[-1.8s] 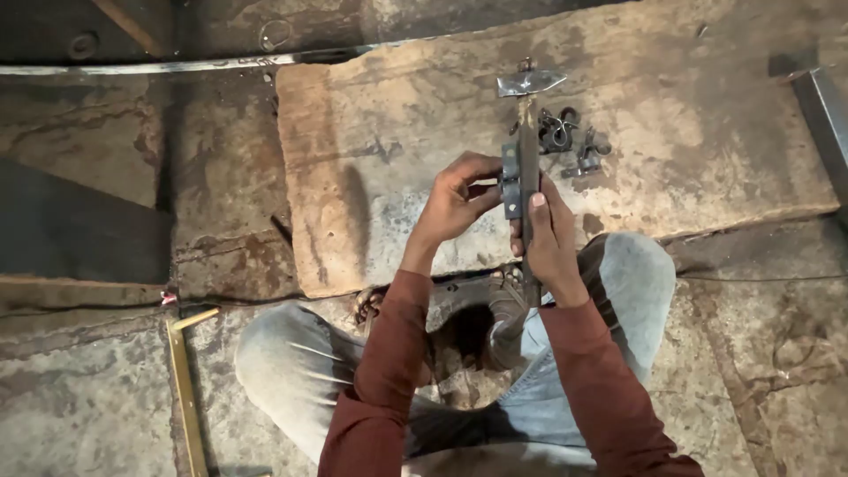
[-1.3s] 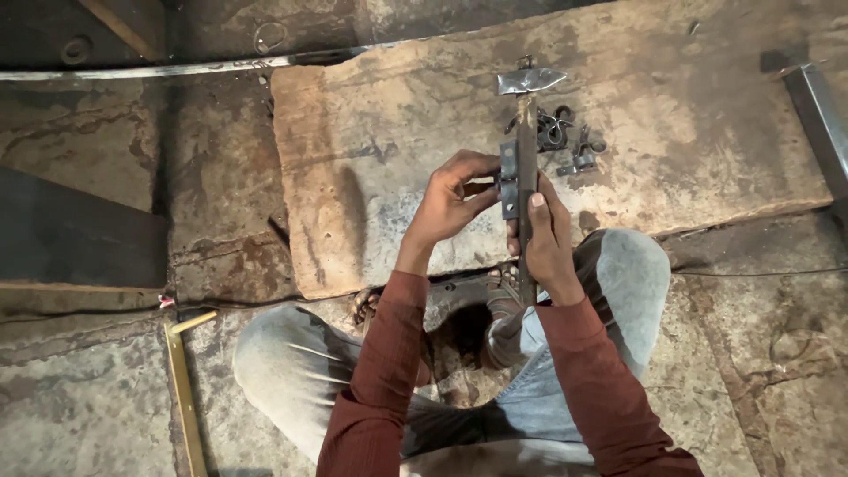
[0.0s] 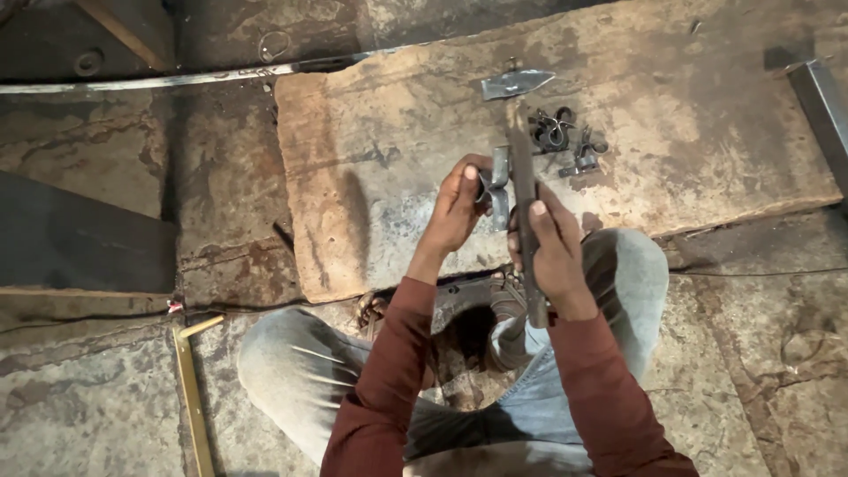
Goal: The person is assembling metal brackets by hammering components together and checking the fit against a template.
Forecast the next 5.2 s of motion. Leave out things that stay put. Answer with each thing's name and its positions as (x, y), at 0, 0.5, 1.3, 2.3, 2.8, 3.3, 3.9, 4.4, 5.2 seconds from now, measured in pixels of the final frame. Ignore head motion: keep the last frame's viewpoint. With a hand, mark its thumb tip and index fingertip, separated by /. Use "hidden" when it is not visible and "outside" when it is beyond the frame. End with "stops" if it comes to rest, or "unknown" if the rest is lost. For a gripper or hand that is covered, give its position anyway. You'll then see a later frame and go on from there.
wooden-handled hammer: (523, 176) (530, 176) (531, 175) (530, 173) (532, 173) (506, 163) (436, 158) (437, 159) (448, 162)
steel ring clamp bracket: (496, 187) (508, 194) (509, 195) (509, 194) (510, 194) (487, 186) (426, 183) (430, 183) (436, 190)
left hand: (472, 167)/(494, 171) (487, 175)/(510, 176) (486, 175)/(509, 176) (487, 172)/(510, 172) (487, 173)/(512, 174) (461, 167)/(483, 160) (394, 167)/(423, 155) (397, 166)/(427, 161) (404, 171)/(433, 162)
right hand: (540, 202)/(527, 176) (542, 202)/(528, 168) (545, 205)/(526, 170) (542, 205)/(524, 172) (544, 207)/(526, 173) (521, 203)/(506, 165) (458, 203)/(441, 160) (460, 203)/(446, 161) (468, 205)/(450, 166)

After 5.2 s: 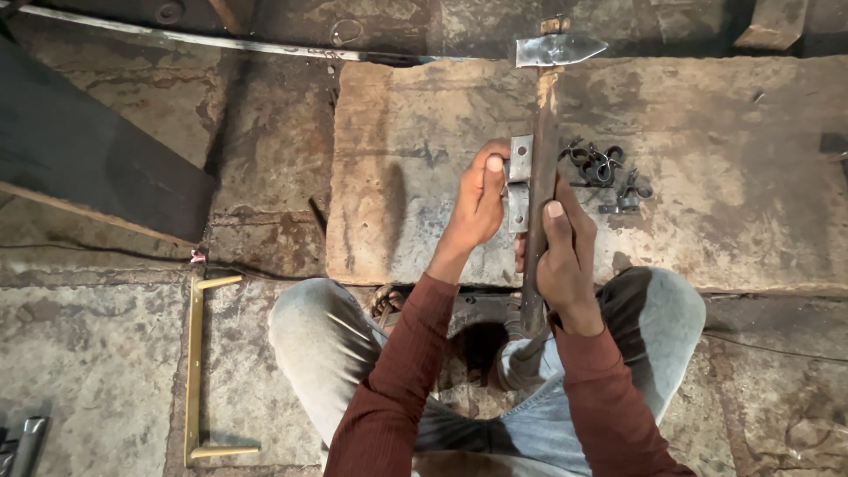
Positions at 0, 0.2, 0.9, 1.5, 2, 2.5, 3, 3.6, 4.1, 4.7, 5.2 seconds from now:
wooden-handled hammer: (543, 159) (545, 159) (579, 175) (561, 180) (560, 179) (588, 189) (534, 197) (494, 230) (572, 239) (491, 232) (508, 255)
steel ring clamp bracket: (518, 184) (518, 184) (527, 189) (535, 195) (536, 194) (530, 179) (472, 207) (462, 223) stops
left hand: (496, 160)/(521, 159) (498, 162)/(523, 161) (510, 164)/(528, 171) (518, 171)/(539, 177) (518, 170)/(541, 176) (509, 174)/(522, 165) (465, 213)/(461, 203) (460, 236)/(456, 214) stops
right hand: (556, 200)/(540, 164) (557, 202)/(542, 166) (589, 204)/(579, 171) (571, 212)/(558, 178) (571, 210)/(558, 179) (595, 207)/(594, 184) (524, 218)/(538, 196) (484, 250)/(495, 249) (532, 238)/(532, 232) (490, 246)/(502, 241) (501, 277)/(518, 265)

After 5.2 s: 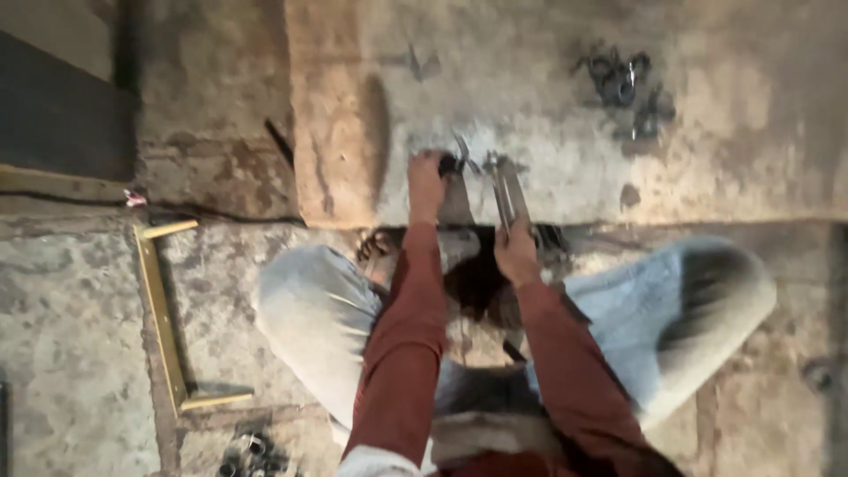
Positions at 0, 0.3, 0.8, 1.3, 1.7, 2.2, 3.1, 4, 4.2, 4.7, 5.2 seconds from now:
wooden-handled hammer: (509, 201) (525, 184) (628, 182) (673, 213) (677, 215) (679, 212) (692, 251) (691, 236) (690, 237) (686, 235) (684, 234)
steel ring clamp bracket: (456, 160) (476, 158) (576, 161) (620, 195) (628, 200) (636, 207) (611, 220) (635, 229) stops
left hand: (448, 176)/(447, 153) (480, 171)/(474, 143) (562, 185)/(573, 140) (604, 208)/(622, 169) (608, 215)/(630, 171) (614, 221)/(641, 175) (593, 181)/(628, 175) (618, 189)/(646, 195) (617, 189)/(642, 190) (616, 187)/(641, 192) (621, 188)/(646, 196)
right hand: (500, 229)/(519, 211) (521, 199)/(512, 200) (632, 214)/(607, 183) (675, 257)/(660, 199) (680, 258)/(662, 201) (686, 258)/(656, 208) (702, 309)/(676, 225) (698, 297)/(672, 220) (699, 299)/(673, 223) (695, 298)/(671, 221) (691, 294)/(670, 220)

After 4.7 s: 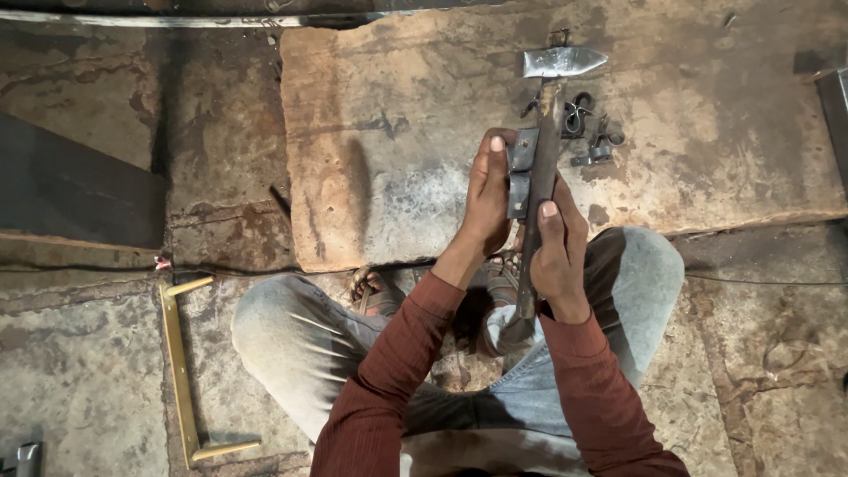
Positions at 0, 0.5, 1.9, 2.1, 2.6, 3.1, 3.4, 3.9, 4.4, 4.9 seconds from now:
wooden-handled hammer: (543, 160) (543, 161) (545, 161) (546, 161) (545, 162) (546, 161) (547, 155) (502, 65) (470, 53) (527, 45)
steel ring clamp bracket: (521, 174) (521, 173) (522, 170) (523, 170) (523, 171) (525, 170) (523, 168) (477, 84) (451, 81) (443, 48)
left hand: (496, 141)/(522, 146) (497, 139)/(526, 148) (499, 142)/(526, 147) (498, 141)/(526, 149) (497, 144)/(524, 147) (499, 143)/(526, 147) (497, 141)/(524, 144) (444, 62)/(483, 51) (415, 53)/(455, 41) (412, 56)/(425, 39)
right hand: (553, 200)/(541, 159) (552, 199)/(540, 158) (552, 196)/(542, 158) (552, 196)/(540, 158) (549, 197)/(541, 159) (551, 196)/(545, 157) (552, 190)/(543, 158) (517, 114)/(497, 71) (488, 108)/(462, 73) (534, 89)/(526, 44)

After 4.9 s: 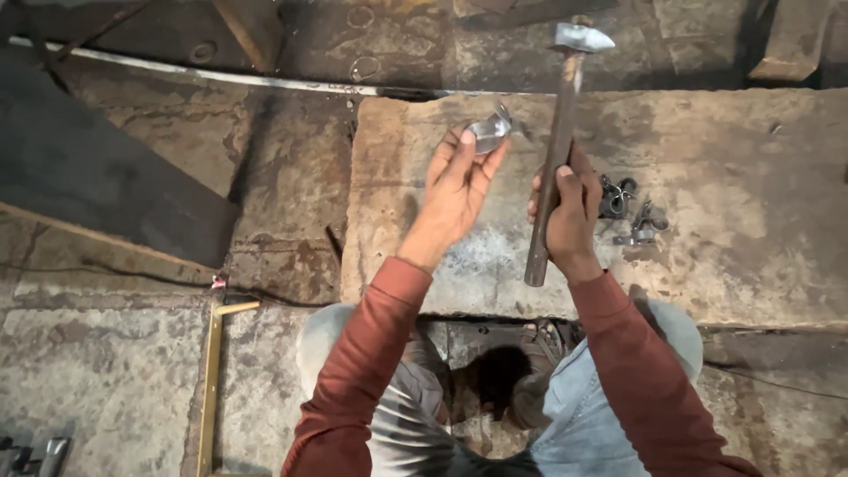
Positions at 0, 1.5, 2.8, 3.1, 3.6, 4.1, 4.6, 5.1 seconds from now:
wooden-handled hammer: (560, 135) (546, 145) (547, 146) (548, 147) (562, 145) (583, 146) (580, 151) (578, 153)
steel ring clamp bracket: (490, 131) (522, 174) (523, 177) (525, 173) (530, 169) (510, 149) (483, 123) (476, 118)
left hand: (464, 135)/(477, 124) (515, 196)/(516, 170) (516, 195)/(516, 171) (515, 194)/(518, 168) (525, 201)/(525, 162) (511, 181)/(508, 142) (492, 151)/(477, 116) (487, 142)/(470, 109)
right hand: (564, 169)/(560, 135) (558, 191)/(551, 143) (557, 192)/(552, 146) (557, 189)/(555, 144) (570, 181)/(566, 144) (588, 173)/(591, 135) (584, 174)/(581, 144) (584, 176)/(582, 142)

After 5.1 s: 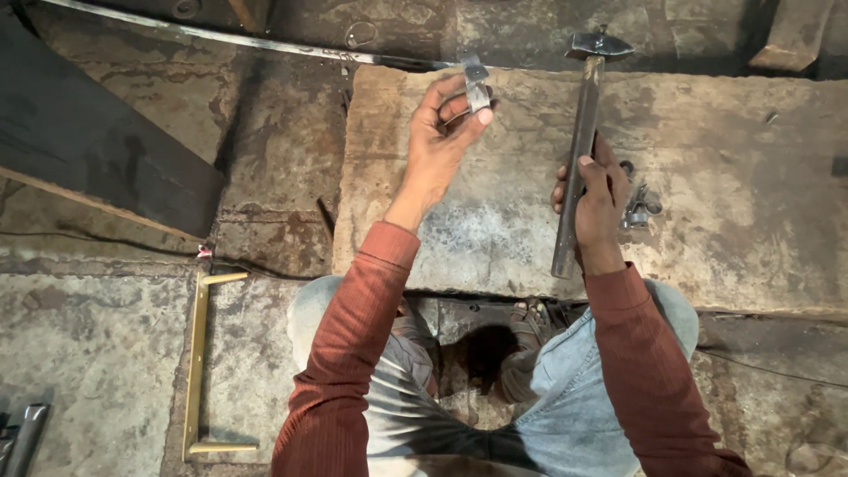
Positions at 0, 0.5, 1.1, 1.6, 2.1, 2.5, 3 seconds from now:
steel ring clamp bracket: (478, 90) (478, 88) (479, 85) (457, 77) (441, 79) stops
left hand: (488, 116)/(472, 80) (490, 115)/(473, 75) (491, 116)/(475, 75) (479, 103)/(449, 71) (469, 94)/(437, 82) stops

